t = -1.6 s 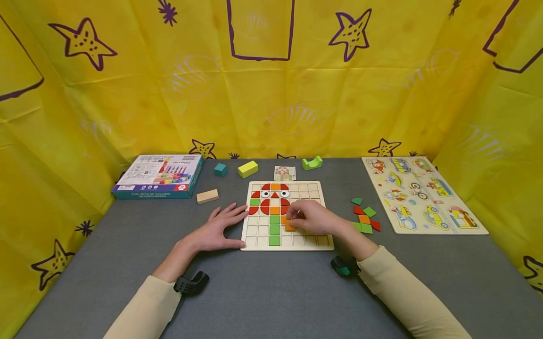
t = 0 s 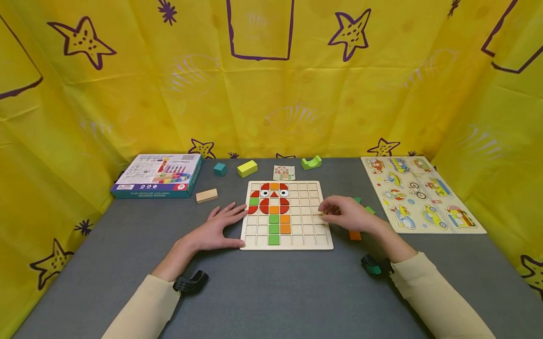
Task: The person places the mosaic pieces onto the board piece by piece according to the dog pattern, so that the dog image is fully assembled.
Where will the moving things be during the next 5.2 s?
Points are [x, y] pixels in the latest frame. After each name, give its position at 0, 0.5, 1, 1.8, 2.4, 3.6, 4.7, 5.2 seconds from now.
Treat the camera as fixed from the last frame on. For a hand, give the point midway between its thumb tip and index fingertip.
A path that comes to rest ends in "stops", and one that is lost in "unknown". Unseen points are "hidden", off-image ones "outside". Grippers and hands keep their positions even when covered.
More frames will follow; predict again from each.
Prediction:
orange square tile: [355, 235] [355, 235] [354, 235] [355, 234] [341, 229] [296, 220] stops
right hand: [319, 218] [341, 224] [350, 235] [349, 238] [337, 230] [292, 218] [317, 213] [343, 212]

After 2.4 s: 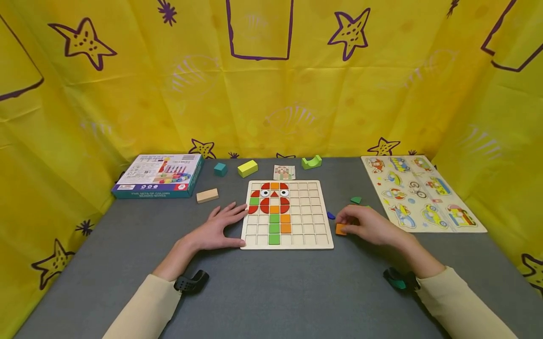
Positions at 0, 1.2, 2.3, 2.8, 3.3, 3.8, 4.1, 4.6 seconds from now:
orange square tile: [341, 229] [296, 219] stops
right hand: [337, 229] [292, 218] [318, 213] [343, 212] [359, 218] stops

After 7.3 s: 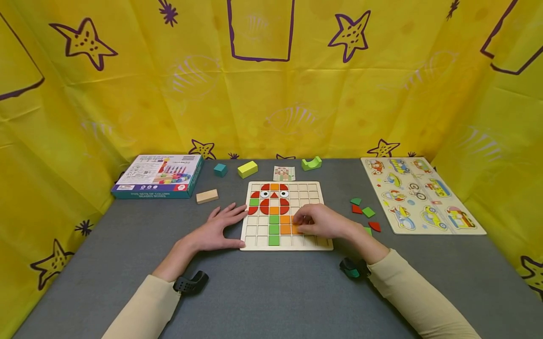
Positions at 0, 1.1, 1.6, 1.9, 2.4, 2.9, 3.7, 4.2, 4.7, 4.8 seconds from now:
teal quarter-circle tile: [356, 201] [356, 201] [356, 201] [355, 201] [357, 202] [353, 200] [317, 211] [308, 219] stops
right hand: [293, 230] [336, 202] [352, 197] [353, 199] [354, 204] [350, 198] [315, 210] [305, 218] [303, 222] [303, 223]

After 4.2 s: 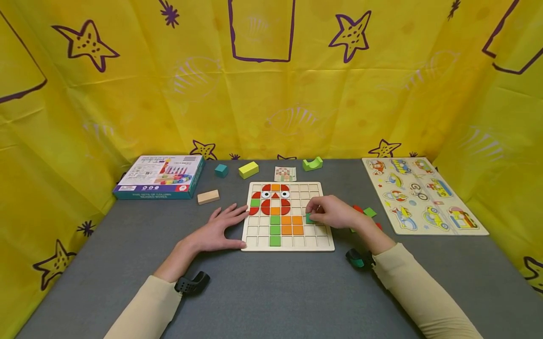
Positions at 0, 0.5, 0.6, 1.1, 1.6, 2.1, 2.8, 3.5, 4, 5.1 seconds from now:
green square tile: [370, 213] [370, 213] [370, 213] [370, 213] hidden hidden [370, 212] [362, 212] [324, 222] [309, 229]
right hand: [306, 218] [304, 222] [305, 223] [307, 219] [331, 210] [353, 208] [364, 214] [359, 212] [321, 220] [309, 228]

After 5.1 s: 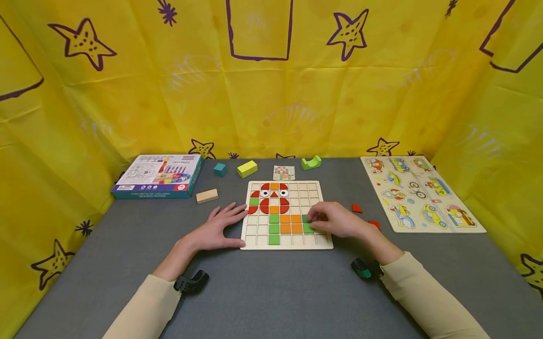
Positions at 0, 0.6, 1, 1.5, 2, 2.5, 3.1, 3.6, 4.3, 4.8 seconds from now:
green square tile: [353, 226] [353, 226] [353, 226] [352, 224] [337, 227] [312, 235] [310, 239] stops
right hand: [308, 226] [331, 218] [347, 222] [347, 228] [334, 226] [308, 234] [305, 238] [307, 234] [333, 208] [351, 205]

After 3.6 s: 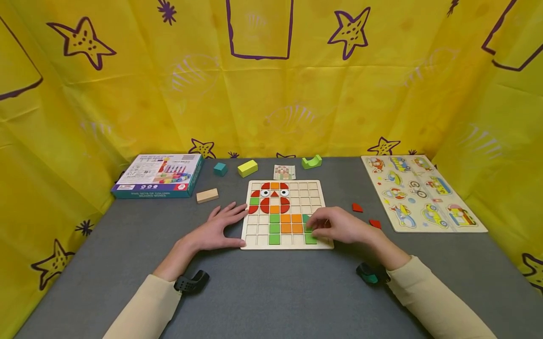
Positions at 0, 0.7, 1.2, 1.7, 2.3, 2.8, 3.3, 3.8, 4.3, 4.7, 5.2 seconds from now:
red quarter-circle tile: [357, 207] [356, 208] [355, 208] [356, 206] [342, 200] [309, 194] [295, 191] stops
right hand: [307, 234] [334, 208] [351, 204] [352, 208] [337, 201] [306, 193] [291, 190] [290, 192] [308, 192] [330, 203] [356, 224]

